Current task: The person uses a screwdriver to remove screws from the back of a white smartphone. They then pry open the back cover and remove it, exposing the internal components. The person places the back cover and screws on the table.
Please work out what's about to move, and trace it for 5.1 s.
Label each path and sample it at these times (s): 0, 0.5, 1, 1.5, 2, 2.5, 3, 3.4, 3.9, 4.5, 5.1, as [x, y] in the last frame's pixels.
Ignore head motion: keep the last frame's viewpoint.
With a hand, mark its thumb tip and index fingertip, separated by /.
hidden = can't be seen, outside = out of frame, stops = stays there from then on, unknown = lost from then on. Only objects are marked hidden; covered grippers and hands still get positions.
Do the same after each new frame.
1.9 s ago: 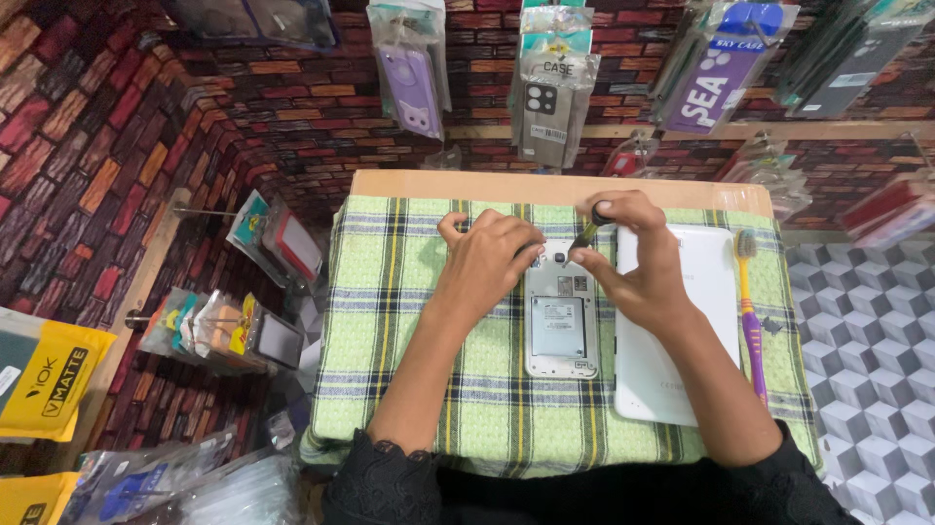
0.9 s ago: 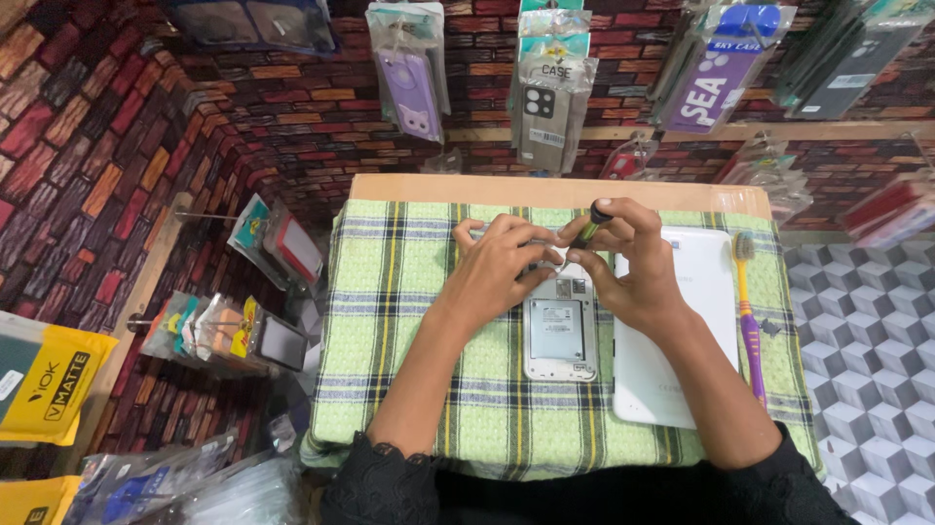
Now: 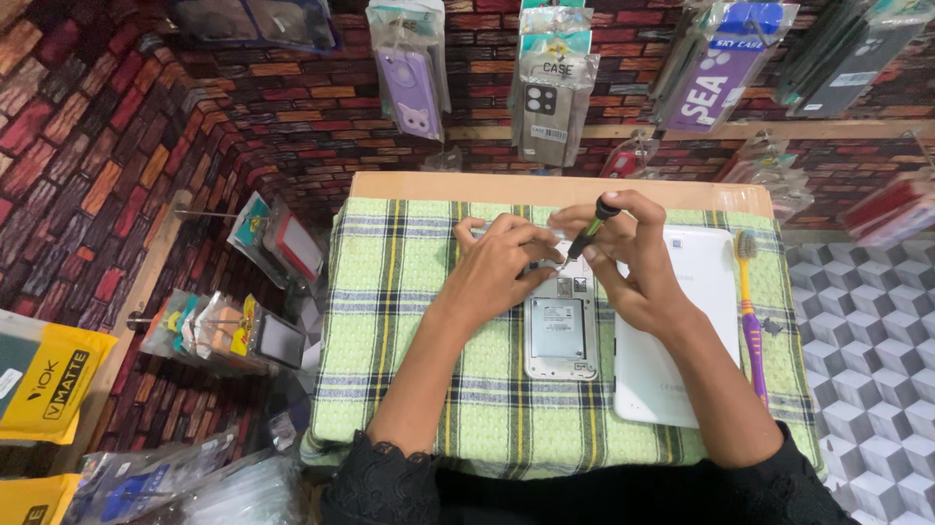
black and green screwdriver: [587, 233] [597, 232] [587, 246] [553, 269] [558, 266] [556, 270] [556, 271] [556, 270] [555, 272] [552, 269] [561, 269]
left hand: [552, 280]/[556, 268] [555, 274]/[559, 263] [514, 244]/[498, 237] [495, 267]/[494, 262] [504, 290]/[493, 280] [503, 293]/[494, 281] [507, 281]/[496, 273] [509, 279]/[496, 273] [509, 267]/[495, 262] [527, 261]/[516, 251] [531, 270]/[527, 255]
right hand: [583, 252]/[601, 203] [590, 241]/[623, 197] [573, 262]/[615, 213] [545, 287]/[564, 244] [545, 285]/[569, 244] [545, 290]/[567, 250] [544, 290]/[566, 249] [545, 289]/[562, 248] [542, 293]/[563, 255] [548, 285]/[563, 248] [569, 272]/[585, 245]

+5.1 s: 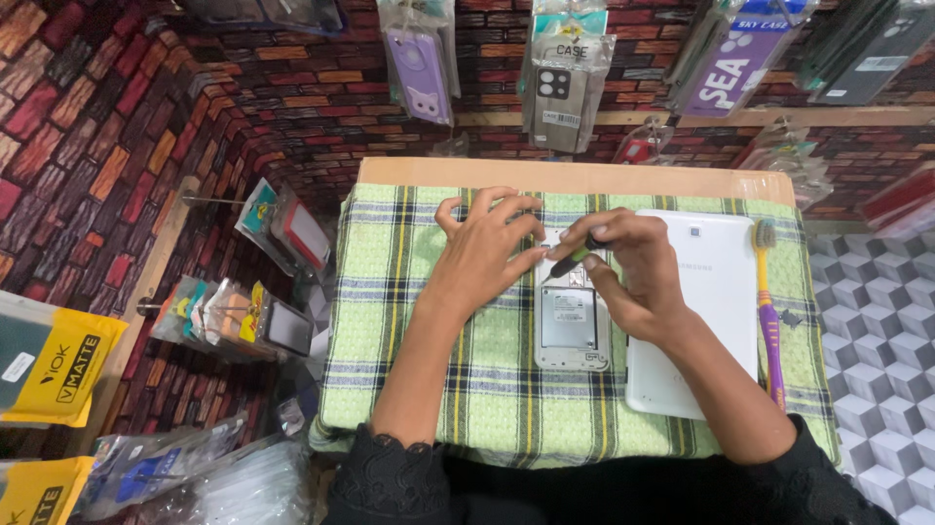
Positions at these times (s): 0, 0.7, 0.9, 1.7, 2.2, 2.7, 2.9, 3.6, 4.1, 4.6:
left hand: [541, 259]/[537, 244] [537, 246]/[533, 237] [537, 246]/[533, 237] [528, 254]/[537, 238] [534, 259]/[544, 227] [532, 256]/[542, 235] stops
right hand: [580, 262]/[598, 234] [588, 271]/[595, 249] [559, 274]/[586, 240] [557, 280]/[582, 244] [555, 283]/[582, 244] [555, 288]/[574, 244] [562, 272]/[579, 233] [557, 282]/[572, 245] [553, 287]/[574, 252] [556, 284]/[578, 252]

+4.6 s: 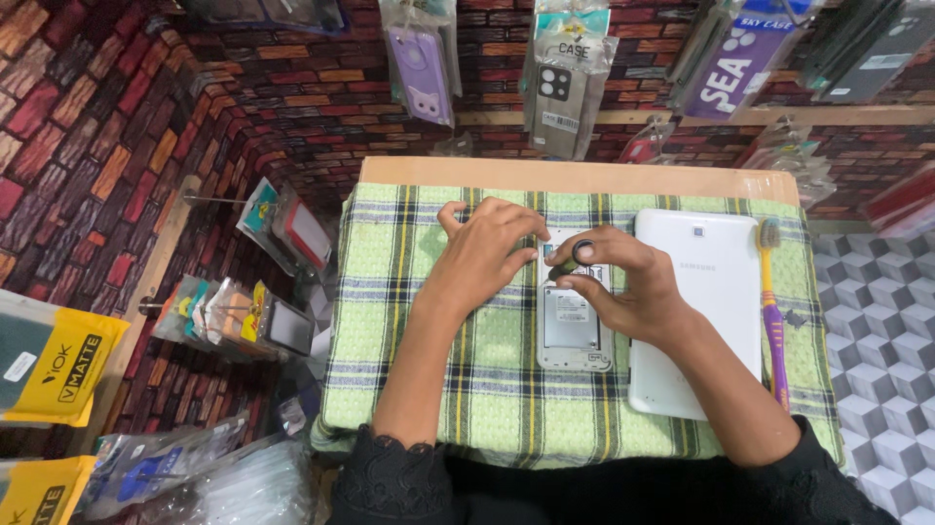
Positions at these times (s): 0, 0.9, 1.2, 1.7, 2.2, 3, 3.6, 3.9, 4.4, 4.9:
black and green screwdriver: [567, 265] [572, 257] [571, 256] [562, 272] [570, 257] [567, 263] [550, 334] [549, 340] [551, 327] [552, 332]
white smartphone with open back: [574, 302] [574, 301] [574, 300] [574, 302] [573, 303] [572, 301] [576, 300] [577, 299] [569, 282] [568, 285]
left hand: [534, 256]/[542, 239] [535, 269]/[545, 254] [534, 292]/[542, 269] [536, 298]/[548, 277] [532, 312]/[547, 282] [538, 302]/[545, 281] [556, 303]/[548, 277] [562, 301]/[562, 249] [558, 283]/[555, 251] [551, 274]/[552, 252]
right hand: [558, 284]/[580, 252] [572, 271]/[587, 233] [572, 272]/[587, 234] [558, 285]/[571, 256] [567, 274]/[586, 235] [556, 286]/[579, 248] [550, 369]/[548, 322] [548, 368]/[546, 329] [562, 343]/[556, 319] [552, 357]/[559, 328]

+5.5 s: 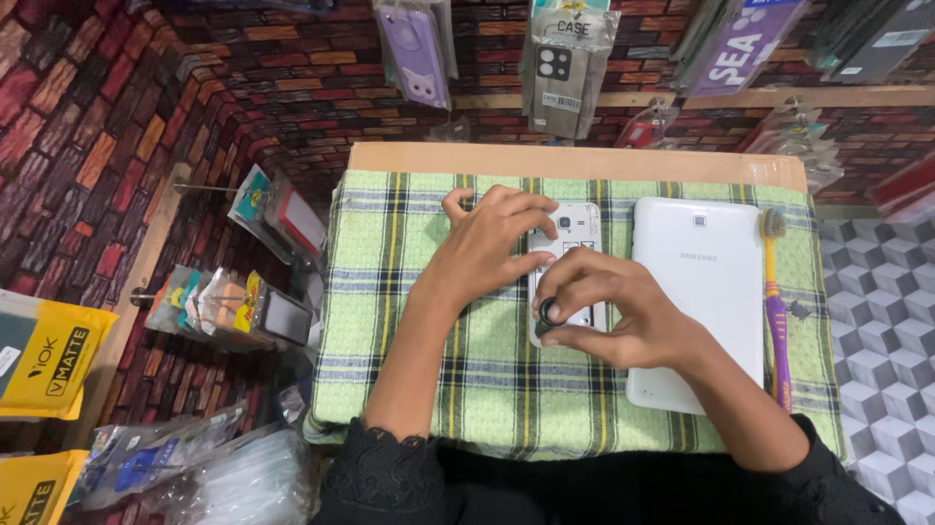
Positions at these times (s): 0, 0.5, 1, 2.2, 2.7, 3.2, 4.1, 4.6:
black and green screwdriver: [546, 316] [549, 318] [553, 310] [607, 273] [632, 227] [585, 281] [572, 304] [577, 327]
left hand: [550, 264]/[548, 241] [549, 262]/[546, 241] [551, 266]/[548, 245] [543, 315]/[560, 295] [511, 261]/[494, 248] [539, 263]/[531, 237] [539, 286]/[536, 232] [542, 286]/[537, 231]
right hand: [551, 337]/[556, 310] [564, 346]/[565, 314] [555, 334]/[562, 300] [600, 288]/[656, 235] [618, 240]/[694, 192] [575, 303]/[609, 248] [564, 332]/[578, 289] [586, 342]/[591, 325]

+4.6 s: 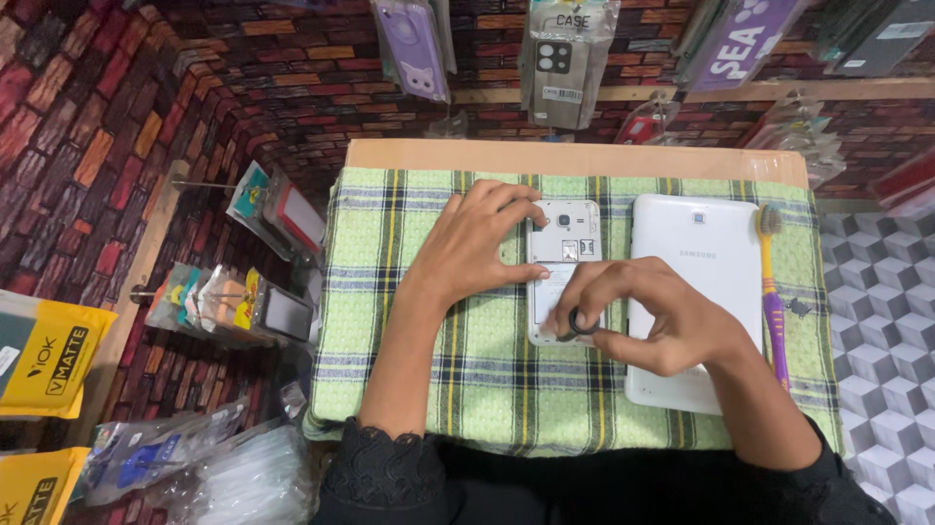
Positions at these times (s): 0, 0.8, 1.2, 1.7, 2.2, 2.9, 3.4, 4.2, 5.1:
black and green screwdriver: [576, 324] [570, 320] [592, 314] [588, 341] [562, 315] [581, 317] [602, 310] [638, 212] [643, 190]
left hand: [541, 282]/[536, 227] [539, 281]/[536, 226] [538, 280]/[536, 225] [539, 283]/[535, 225] [536, 277]/[536, 223] [536, 280]/[534, 226] [542, 255]/[535, 224] [550, 270]/[546, 225] [546, 248]/[547, 193]
right hand: [585, 339]/[590, 322] [571, 342]/[580, 314] [594, 319]/[608, 311] [597, 348]/[610, 345] [578, 361]/[578, 323] [597, 328]/[602, 307] [604, 327]/[615, 302] [614, 223]/[677, 182] [617, 189]/[685, 175]

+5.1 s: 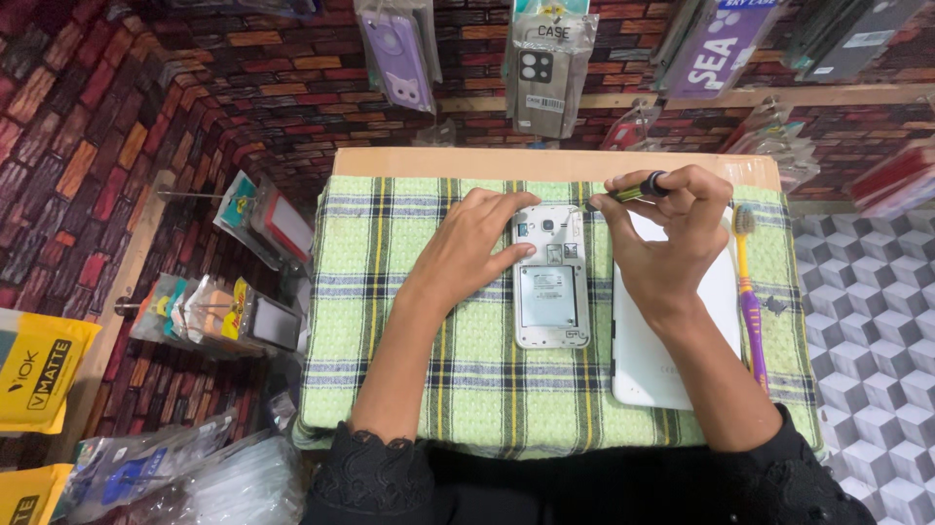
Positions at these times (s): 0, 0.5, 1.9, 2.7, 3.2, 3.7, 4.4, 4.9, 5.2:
black and green screwdriver: [625, 194] [616, 190] [613, 193] [611, 186] [612, 187] [603, 183] [612, 183] [611, 191] [606, 205]
left hand: [533, 252]/[533, 199] [535, 254]/[535, 202] [536, 264]/[538, 212] [537, 266]/[536, 214] [536, 267]/[537, 217] [536, 267]/[537, 217] [536, 267]/[536, 220] [536, 264]/[536, 218] [541, 255]/[539, 245]
right hand: [600, 193]/[665, 179] [595, 196]/[652, 174] [595, 199]/[647, 174] [596, 198]/[643, 158] [611, 198]/[647, 156] [584, 209]/[631, 153] [607, 190]/[646, 154] [590, 203]/[637, 168] [585, 223]/[648, 176]

